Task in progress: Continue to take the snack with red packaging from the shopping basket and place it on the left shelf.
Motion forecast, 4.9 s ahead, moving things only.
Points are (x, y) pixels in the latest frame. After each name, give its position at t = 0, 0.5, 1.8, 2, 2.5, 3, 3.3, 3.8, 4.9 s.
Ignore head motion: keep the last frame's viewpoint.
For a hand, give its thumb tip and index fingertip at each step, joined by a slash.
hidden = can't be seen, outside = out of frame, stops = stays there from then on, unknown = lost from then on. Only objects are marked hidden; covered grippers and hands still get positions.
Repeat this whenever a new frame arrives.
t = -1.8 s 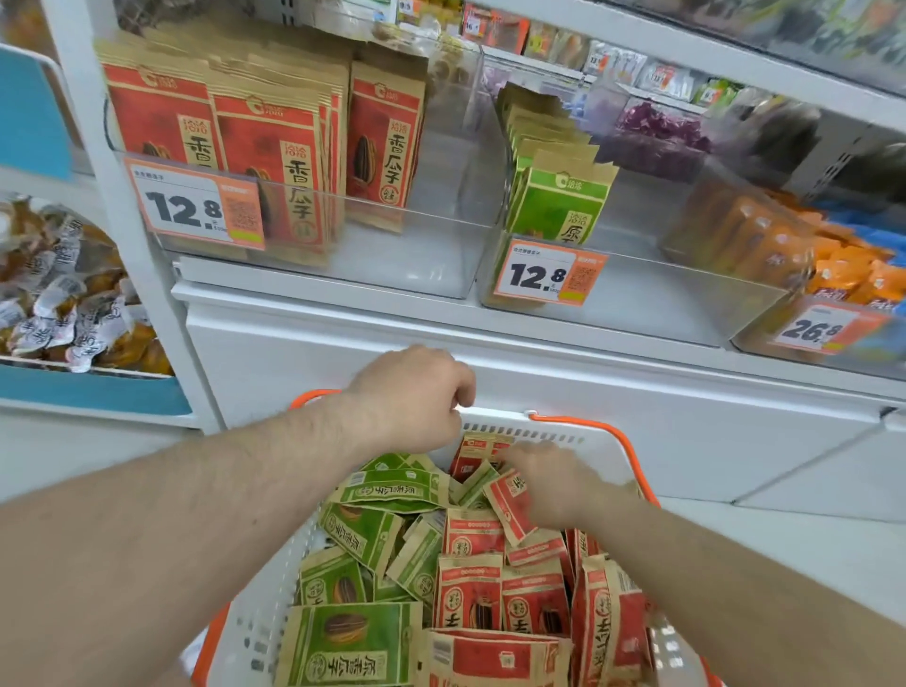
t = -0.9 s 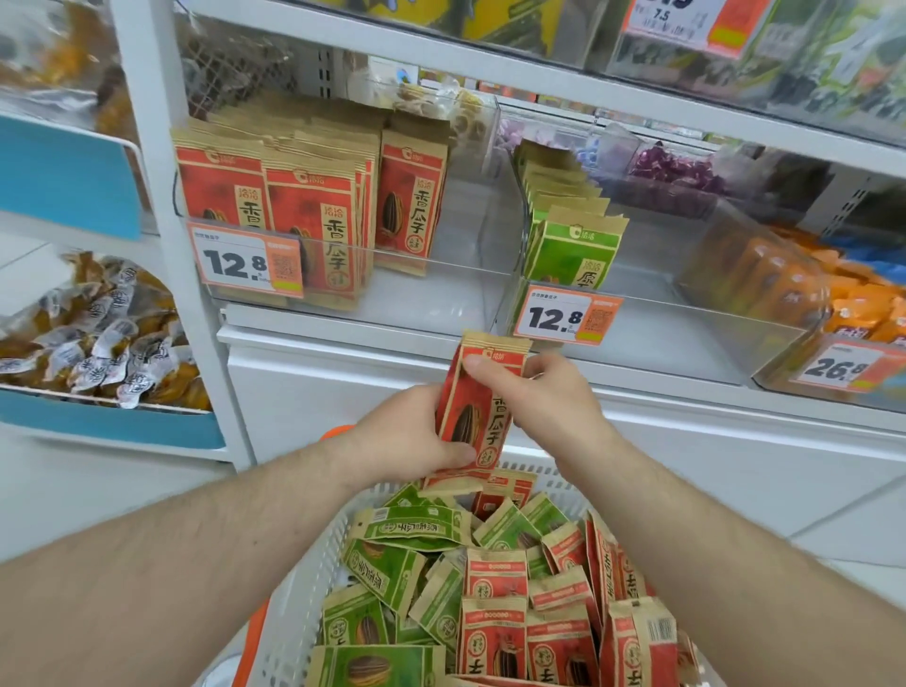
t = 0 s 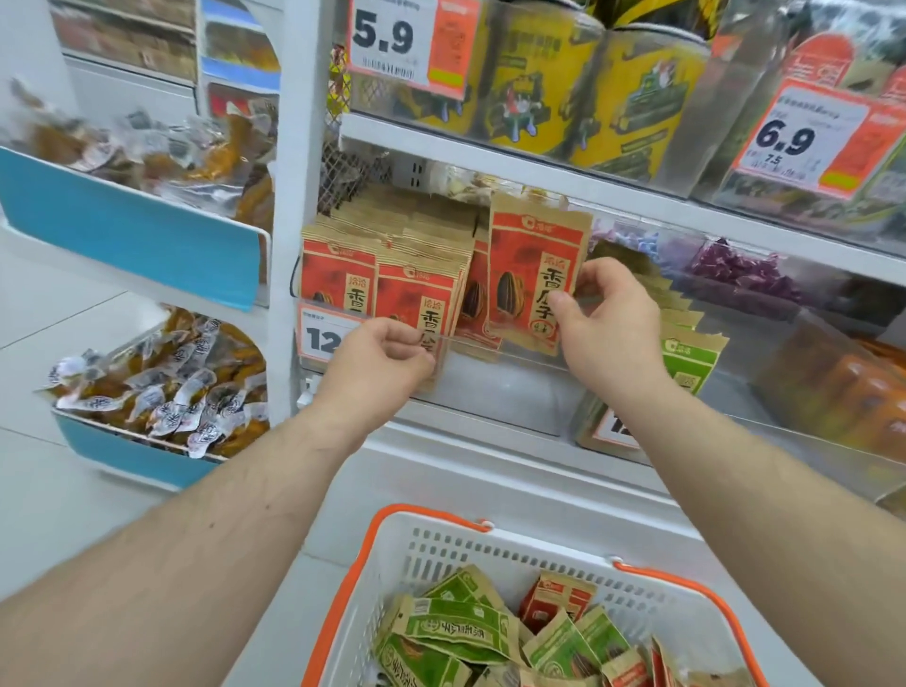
red sunflower seed packet: (534, 276) (497, 301) (496, 305) (496, 305) (496, 305) (496, 305) (496, 305) (496, 305) hidden
red sunflower seed packet: outside outside outside outside outside (517, 559) (512, 516) (532, 477) (499, 311)
left hand: (433, 350)/(421, 334) (452, 369)/(450, 353) (548, 535)/(563, 527) (551, 578)/(570, 573) (545, 595)/(564, 591) (550, 609)/(532, 622) (533, 541)/(519, 564) (518, 505)/(523, 472) (457, 365)/(441, 348)
right hand: (554, 285)/(560, 281) (515, 313)/(516, 310) (584, 476)/(571, 466) (574, 636)/(558, 632) outside (565, 552)/(571, 558) (558, 560)/(574, 563) (549, 494)/(546, 476) (507, 310)/(510, 309)

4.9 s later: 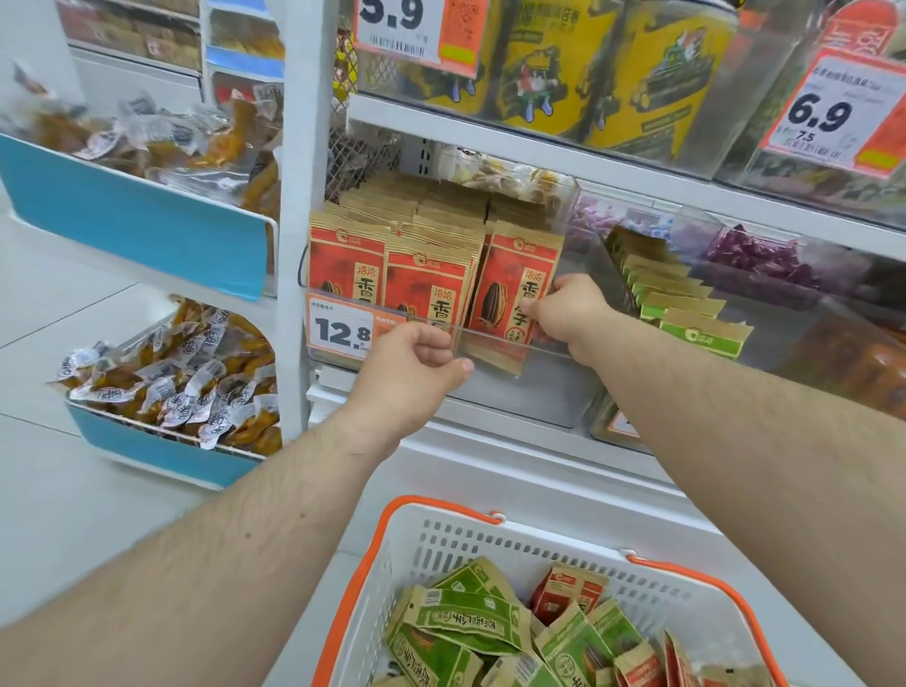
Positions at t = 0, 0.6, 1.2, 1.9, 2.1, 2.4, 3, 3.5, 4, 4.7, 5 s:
red sunflower seed packet: (511, 300) (501, 302) (502, 332) (502, 332) (502, 332) (502, 332) (502, 332) (502, 332) (502, 332) hidden hidden
red sunflower seed packet: hidden hidden hidden outside outside (556, 667) (525, 467) (548, 429) (588, 256) (509, 322) (504, 325)
left hand: (469, 356)/(452, 338) (493, 378)/(475, 359) (512, 424)/(497, 400) (533, 608)/(534, 572) (535, 620)/(534, 582) (510, 649)/(525, 660) (549, 495)/(547, 492) (520, 459)/(533, 424) (458, 351)/(455, 357) (473, 359)/(470, 365) (487, 370)/(483, 375)
right hand: (519, 299)/(522, 298) (502, 316)/(515, 312) (549, 299)/(548, 276) outside outside (553, 588)/(561, 602) (571, 517)/(559, 506) (554, 438)/(561, 409) (579, 279)/(589, 264) (518, 327)/(538, 297) (509, 355)/(503, 350)

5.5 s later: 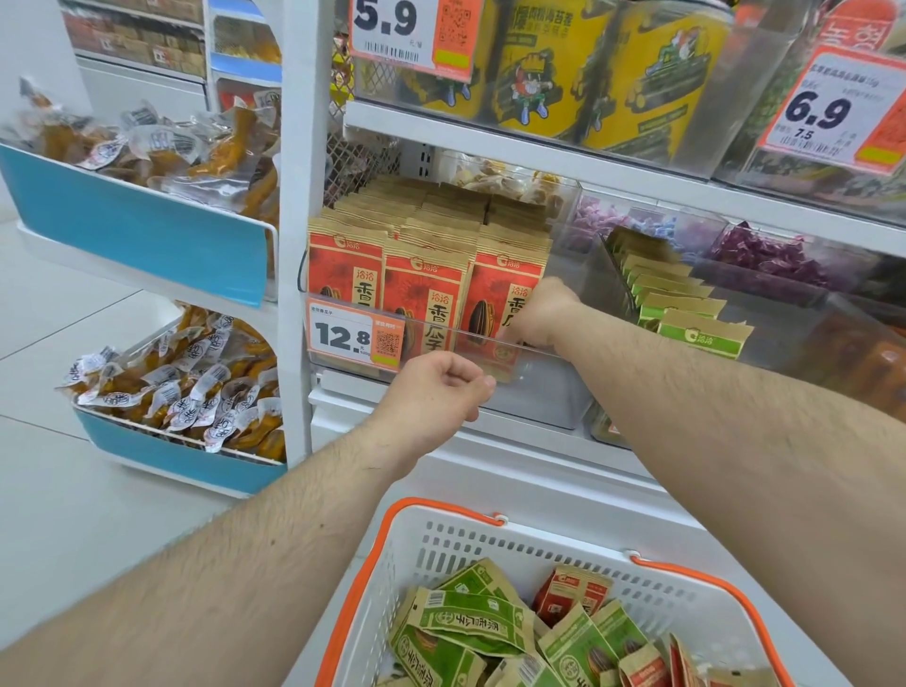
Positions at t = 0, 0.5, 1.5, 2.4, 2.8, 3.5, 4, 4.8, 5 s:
red sunflower seed packet: outside outside outside (534, 637) (548, 565) (579, 351) (504, 309) (498, 325) (498, 325)
left hand: (491, 377)/(487, 381) (499, 384)/(491, 389) (553, 644)/(556, 622) (505, 530)/(487, 576) (525, 521)/(544, 536) (497, 371)/(491, 350) (466, 360)/(454, 346) (517, 424)/(505, 400) (552, 479)/(545, 452)
right hand: (492, 337)/(516, 313) (503, 349)/(506, 332) outside (549, 617)/(546, 596) (596, 559)/(574, 536) (574, 368)/(582, 348) (517, 296)/(519, 292) (541, 319)/(557, 306) (580, 387)/(578, 373)

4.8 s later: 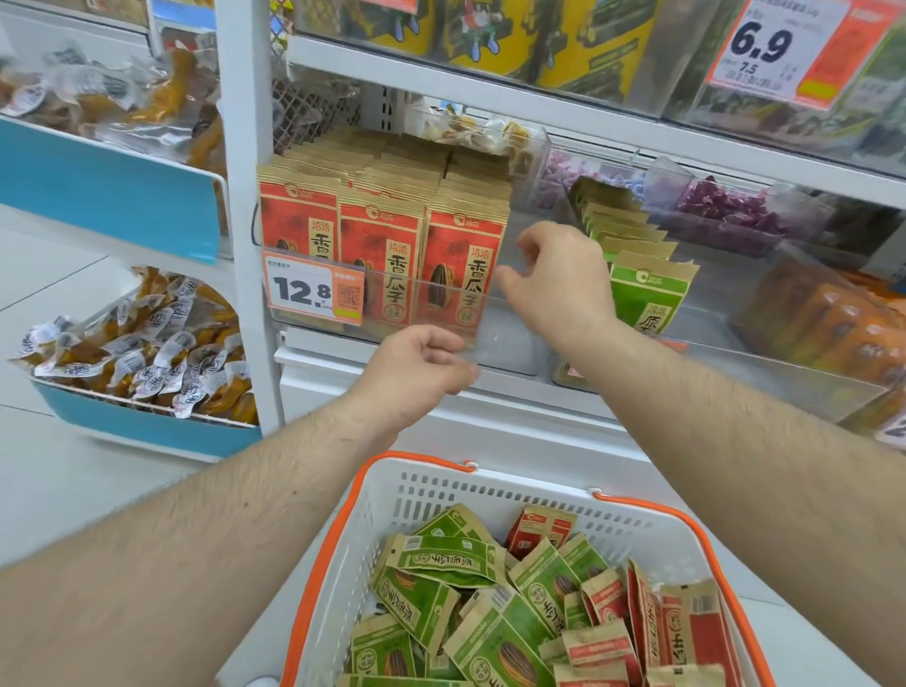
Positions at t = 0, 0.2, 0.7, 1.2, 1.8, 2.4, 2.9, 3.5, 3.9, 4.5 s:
red sunflower seed packet: (685, 677) (685, 677) (685, 677) outside (510, 547) (523, 423) (550, 170) (460, 284) (462, 274) (462, 274)
left hand: (478, 369)/(466, 347) (513, 420)/(506, 396) (585, 570)/(584, 541) (582, 561)/(580, 545) (520, 505)/(519, 522) (484, 436)/(506, 392) (439, 313)/(428, 291) (450, 333)/(440, 306) (487, 376)/(481, 348) (542, 538)/(548, 508)
right hand: (501, 267)/(517, 255) (537, 330)/(535, 317) (608, 671)/(618, 649) outside/(623, 669) (538, 600)/(526, 560) (531, 415)/(523, 410) (547, 198)/(546, 178) (469, 280)/(474, 271) (503, 275)/(511, 259) (580, 669)/(586, 650)

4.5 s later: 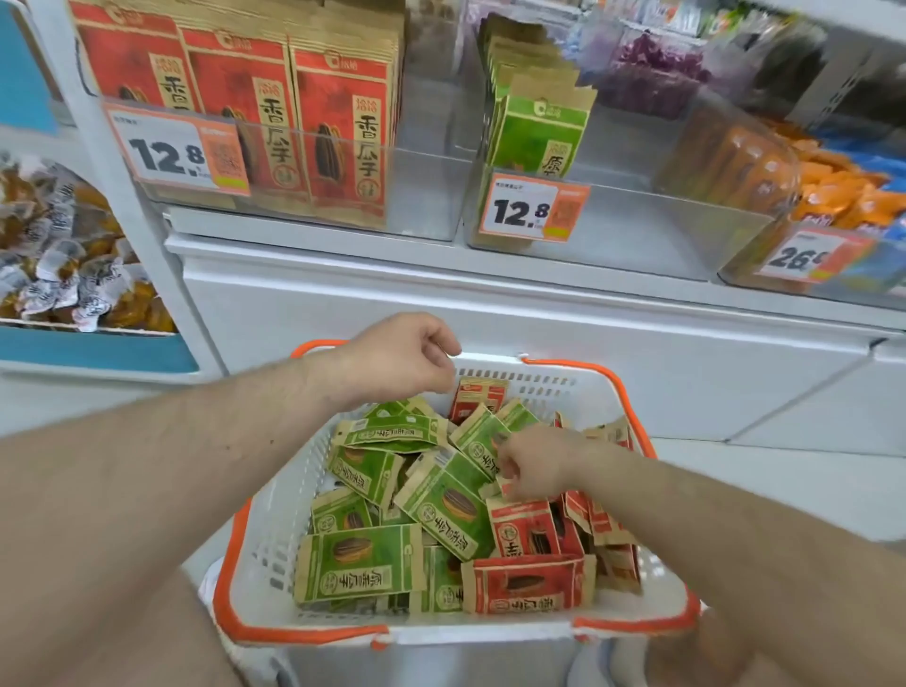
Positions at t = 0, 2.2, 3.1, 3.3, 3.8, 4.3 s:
red sunflower seed packet: (524, 528) (241, 93) (230, 83) (271, 75) (424, 140) (451, 16)
left hand: (455, 383)/(460, 357) (257, 114)/(243, 67) (249, 104)/(232, 47) (284, 100)/(268, 45) (410, 176)/(412, 126) (355, 159)/(350, 107)
right hand: (505, 493)/(512, 480) (391, 7)/(353, 93) (464, 29)/(435, 47) outside/(427, 30) (423, 124)/(434, 110) (484, 3)/(458, 11)

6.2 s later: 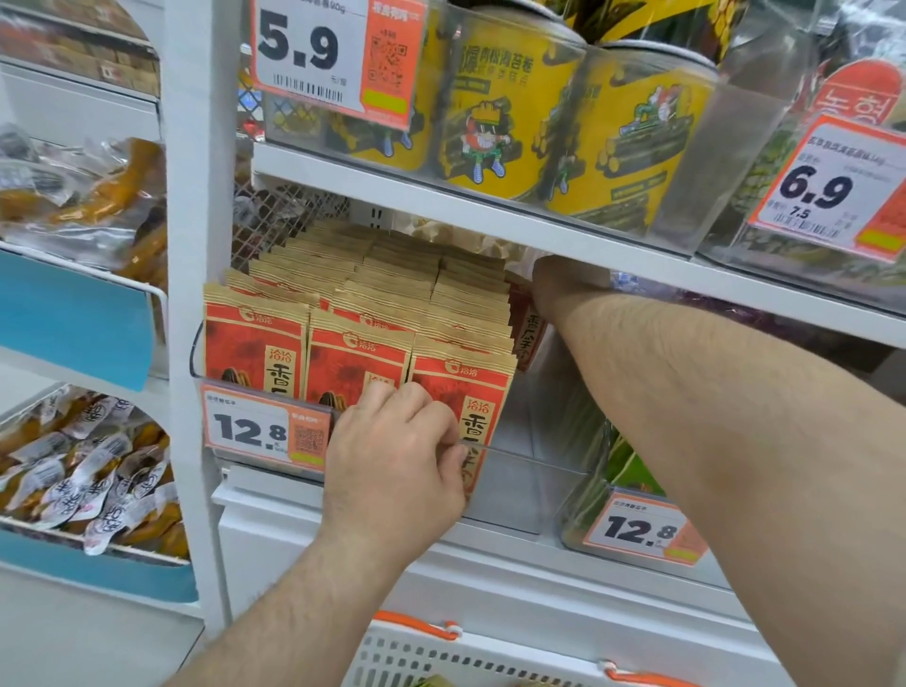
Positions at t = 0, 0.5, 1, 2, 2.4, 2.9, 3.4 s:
red sunflower seed packet: hidden hidden hidden outside outside outside (591, 620)
left hand: (458, 451)/(443, 445) (459, 461)/(447, 448) (461, 467)/(455, 459) outside outside outside (513, 627)/(517, 602)

